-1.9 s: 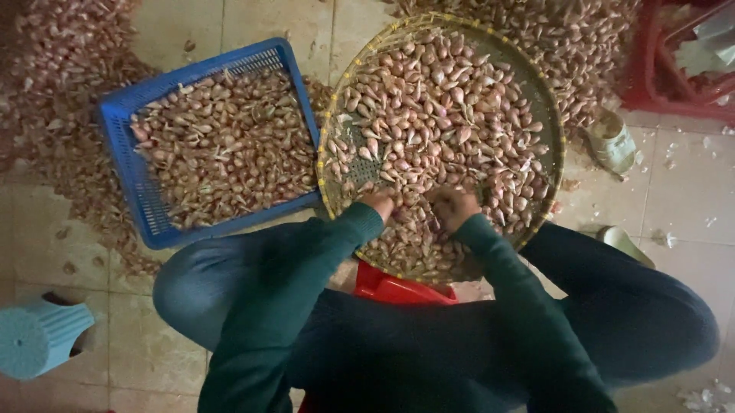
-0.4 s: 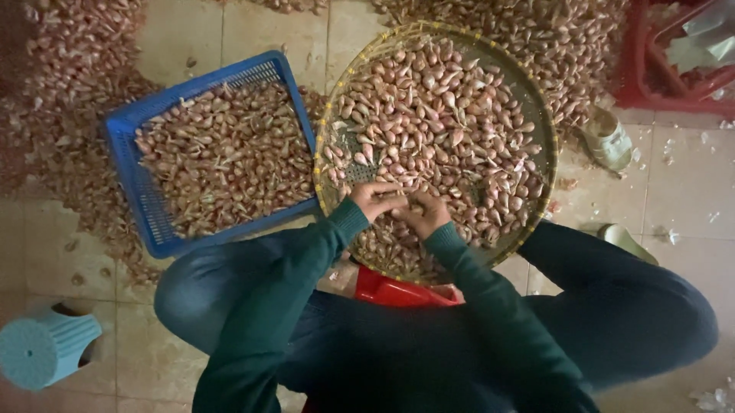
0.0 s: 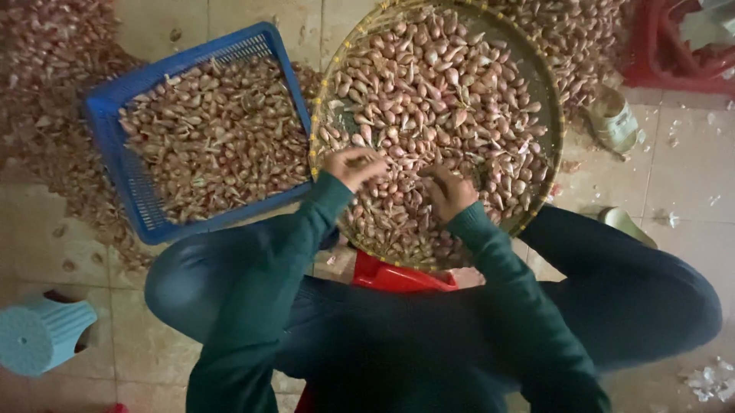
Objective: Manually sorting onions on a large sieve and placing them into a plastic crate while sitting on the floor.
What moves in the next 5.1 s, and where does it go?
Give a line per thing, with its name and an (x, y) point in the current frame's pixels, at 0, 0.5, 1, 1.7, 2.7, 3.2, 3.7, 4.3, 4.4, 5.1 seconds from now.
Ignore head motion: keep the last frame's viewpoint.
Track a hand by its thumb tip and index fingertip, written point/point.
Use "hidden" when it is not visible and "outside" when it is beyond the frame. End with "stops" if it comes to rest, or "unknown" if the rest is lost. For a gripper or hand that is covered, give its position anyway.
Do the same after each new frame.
small handful of shallots: (365, 165) (232, 126) hidden hidden hidden hidden hidden hidden hidden hidden
left hand: (386, 167)/(379, 160) (276, 146)/(248, 118) (424, 197)/(425, 183) (394, 193)/(395, 188) (452, 169)/(457, 162) (412, 160)/(406, 149) (452, 205)/(444, 209) (435, 187)/(430, 202) (436, 196)/(428, 199) (433, 173)/(431, 169)
right hand: (425, 183)/(421, 171) (420, 234)/(417, 222) (440, 175)/(434, 178) (430, 178)/(437, 168) (486, 180)/(485, 174) (469, 205)/(465, 182) (455, 192)/(449, 175) (477, 166)/(482, 157) (503, 159)/(498, 151) (463, 192)/(464, 188)

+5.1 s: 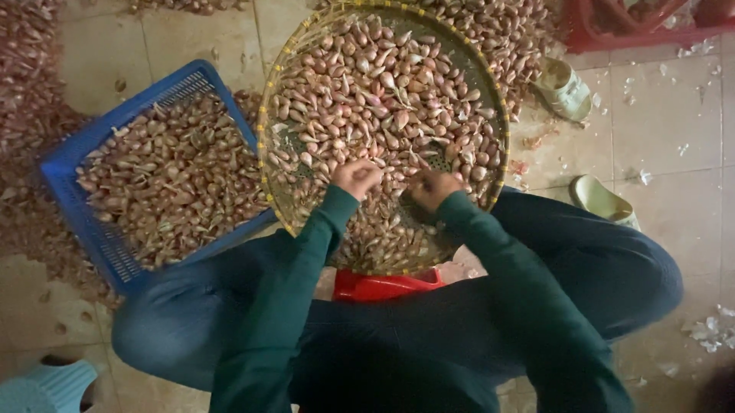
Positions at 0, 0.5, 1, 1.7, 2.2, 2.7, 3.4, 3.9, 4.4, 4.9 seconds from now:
handful of shallots: hidden hidden hidden (483, 151) (444, 175) (410, 184) (240, 199) hidden hidden hidden
left hand: (383, 175)/(380, 171) (395, 199)/(391, 192) (376, 171)/(376, 167) (420, 241)/(416, 228) (414, 221)/(413, 235) (357, 188)/(356, 170) (190, 196)/(190, 180) (281, 159)/(273, 140) (419, 163)/(434, 134) (381, 206)/(382, 200)
right hand: (416, 188)/(417, 183) (429, 181)/(429, 172) (407, 188)/(407, 175) (483, 138)/(483, 137) (437, 184)/(440, 172) (404, 189)/(404, 177) (246, 190)/(247, 172) (368, 203)/(358, 190) (383, 224)/(387, 207) (448, 164)/(451, 146)

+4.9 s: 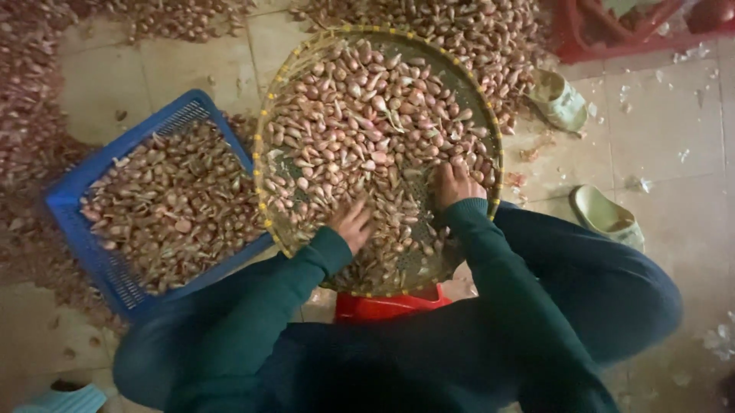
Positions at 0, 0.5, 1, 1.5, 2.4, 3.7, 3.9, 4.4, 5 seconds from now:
handful of shallots: hidden (427, 183) (425, 174) (407, 194) (386, 205) (393, 186) (318, 211) hidden hidden
left hand: (377, 230)/(378, 223) (385, 175)/(396, 160) (364, 203)/(362, 195) (359, 195)/(364, 191) (311, 166)/(316, 169) (335, 192)/(337, 190) (277, 211)/(273, 198) (258, 182)/(248, 162) (358, 222)/(366, 197)
right hand: (444, 186)/(446, 167) (427, 184)/(430, 182) (416, 166)/(418, 166) (407, 195)/(402, 184) (380, 207)/(382, 197) (390, 163)/(389, 160) (311, 194)/(306, 190) (325, 146)/(322, 130) (396, 154)/(387, 140)

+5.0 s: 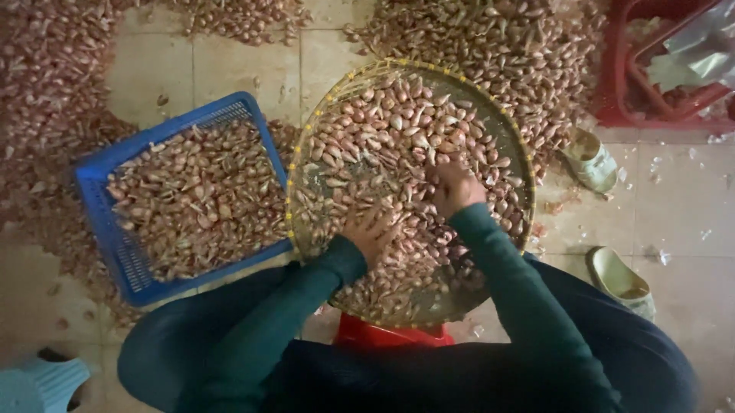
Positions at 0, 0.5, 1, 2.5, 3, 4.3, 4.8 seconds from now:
left hand: (386, 248)/(399, 225) (382, 255)/(382, 255) (385, 252)/(384, 245) (393, 204)/(389, 206) (403, 229)/(403, 209) (367, 210)/(372, 199) (392, 208)/(395, 202)
right hand: (436, 189)/(429, 174) (425, 183)/(428, 168) (394, 192)/(397, 187) (459, 224)/(464, 220) (499, 204)/(496, 191) (444, 233)/(446, 216) (422, 251)/(424, 236)

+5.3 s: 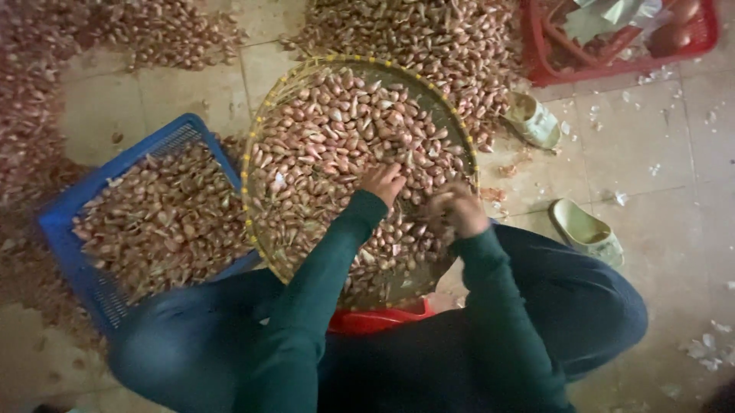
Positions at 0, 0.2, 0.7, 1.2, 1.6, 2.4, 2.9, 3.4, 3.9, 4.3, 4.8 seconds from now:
handful of brown shallots: (444, 212) (485, 202) (483, 192) (408, 200) (343, 217) (150, 215) hidden hidden hidden hidden hidden
left hand: (394, 196)/(397, 177) (397, 185)/(392, 184) (397, 169)/(392, 174) (375, 192)/(385, 197) (324, 196)/(338, 213) (150, 198)/(132, 210) (339, 192)/(334, 173) (430, 240)/(440, 220) (386, 221)/(386, 195) (365, 212)/(361, 188) (413, 181)/(405, 186)
right hand: (446, 201)/(435, 190) (488, 185)/(481, 177) (496, 169)/(489, 179) (422, 171)/(416, 179) (360, 201)/(360, 196) (387, 188)/(378, 173) (396, 202)/(398, 194) (457, 155)/(458, 139) (454, 150)/(460, 145) (465, 146)/(468, 149) (441, 182)/(448, 177)

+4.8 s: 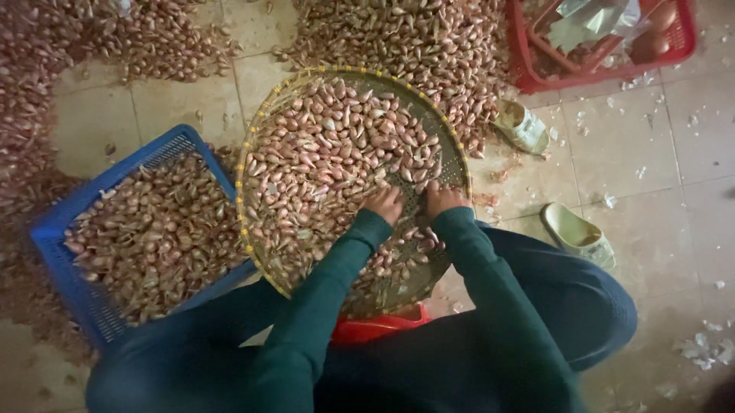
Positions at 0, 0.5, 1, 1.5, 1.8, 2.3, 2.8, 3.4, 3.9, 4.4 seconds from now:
small bunch of pale shallots: hidden hidden (428, 186) (428, 196) (368, 209) (314, 250) (316, 266) hidden hidden hidden
left hand: (402, 197)/(394, 202) (400, 182)/(399, 175) (400, 193)/(400, 181) (392, 213)/(385, 194) (360, 221)/(356, 202) (323, 253)/(321, 240) (314, 274)/(316, 274) (313, 302)/(310, 303) (189, 277)/(176, 253) (355, 289)/(354, 285)
right hand: (430, 198)/(437, 193) (420, 184)/(416, 169) (421, 184)/(422, 169) (425, 180)/(427, 175) (371, 208)/(371, 200) (329, 246)/(328, 239) (318, 261)/(318, 251) (350, 231)/(352, 223) (286, 238)/(287, 220) (407, 277)/(401, 259)

